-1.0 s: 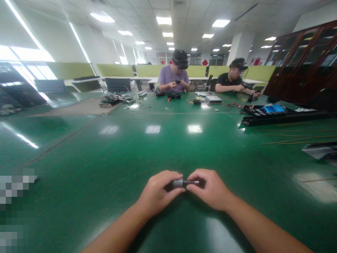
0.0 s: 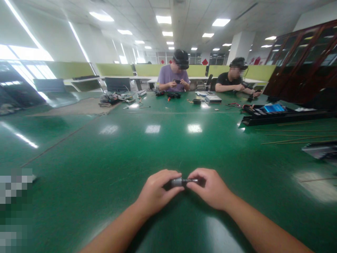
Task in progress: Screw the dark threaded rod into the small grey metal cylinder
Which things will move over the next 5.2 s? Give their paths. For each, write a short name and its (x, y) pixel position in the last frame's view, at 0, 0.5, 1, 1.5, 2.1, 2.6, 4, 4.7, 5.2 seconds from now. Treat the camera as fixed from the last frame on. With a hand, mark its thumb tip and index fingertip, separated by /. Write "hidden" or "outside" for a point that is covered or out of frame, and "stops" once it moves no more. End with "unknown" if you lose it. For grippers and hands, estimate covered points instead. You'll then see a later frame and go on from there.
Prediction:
left hand: (181, 188)/(182, 177) (181, 188)/(182, 178) (181, 188)/(181, 177) (181, 188)/(181, 177) (180, 187)/(180, 177) (179, 187)/(180, 176) (177, 184)/(178, 174) stops
right hand: (189, 185)/(189, 184) (188, 184)/(188, 184) (189, 184)/(188, 183) (190, 184)/(189, 183) (190, 184)/(189, 183) (190, 182)/(190, 183) (192, 181)/(192, 181) stops

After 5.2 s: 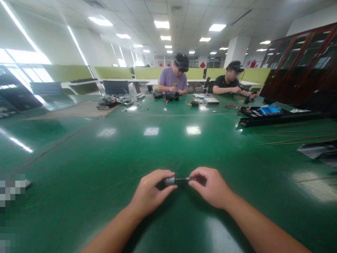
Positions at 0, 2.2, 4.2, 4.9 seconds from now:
left hand: (174, 186)/(174, 176) (154, 202)/(156, 182) unknown
right hand: (191, 182)/(190, 182) (185, 194)/(188, 188) (189, 185)/(184, 187) (188, 187)/(184, 188)

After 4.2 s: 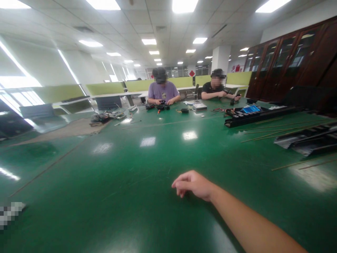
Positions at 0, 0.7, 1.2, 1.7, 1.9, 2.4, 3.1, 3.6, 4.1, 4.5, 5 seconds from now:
grey metal cylinder with dark threaded rod: hidden hidden (147, 167) (163, 185) (166, 188) (168, 189) (168, 188) (161, 180) (167, 182) (168, 185) (170, 188)
right hand: (174, 185)/(173, 189) (174, 187)/(173, 190) (178, 181)/(177, 181) (176, 195)/(171, 182) (177, 194)/(171, 180) (177, 196)/(172, 183) (176, 196)/(171, 187) (176, 196)/(172, 177) (175, 191)/(174, 175) (175, 192)/(173, 183) (175, 192)/(171, 187)

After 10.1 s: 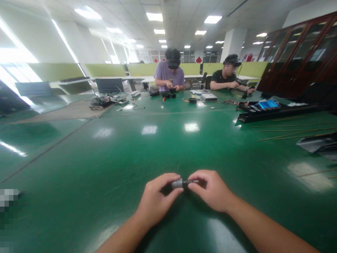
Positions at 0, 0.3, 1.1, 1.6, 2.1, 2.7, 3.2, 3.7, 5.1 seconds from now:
right hand: (190, 185)/(188, 186) (191, 185)/(188, 185) (191, 184)/(188, 183) (191, 184)/(188, 183) (192, 183)/(189, 182) (193, 181)/(190, 181) (194, 181)/(191, 180) (195, 180)/(192, 179) (196, 179)/(193, 177)

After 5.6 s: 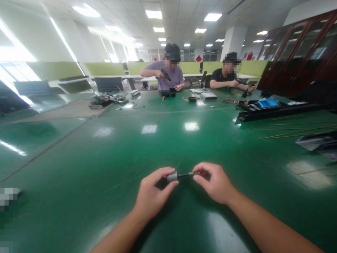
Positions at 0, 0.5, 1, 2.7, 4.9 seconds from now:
grey metal cylinder with dark threaded rod: (176, 176) (176, 176) (163, 161) hidden hidden
small dark metal ring: (195, 174) (195, 173) (204, 162) (189, 184) hidden
left hand: (175, 181)/(175, 172) (175, 181)/(175, 172) (160, 162)/(161, 162) (170, 204)/(162, 171) unknown
right hand: (196, 177)/(193, 175) (196, 176)/(193, 175) (206, 157)/(204, 172) (191, 179)/(188, 188) (187, 171)/(181, 191)

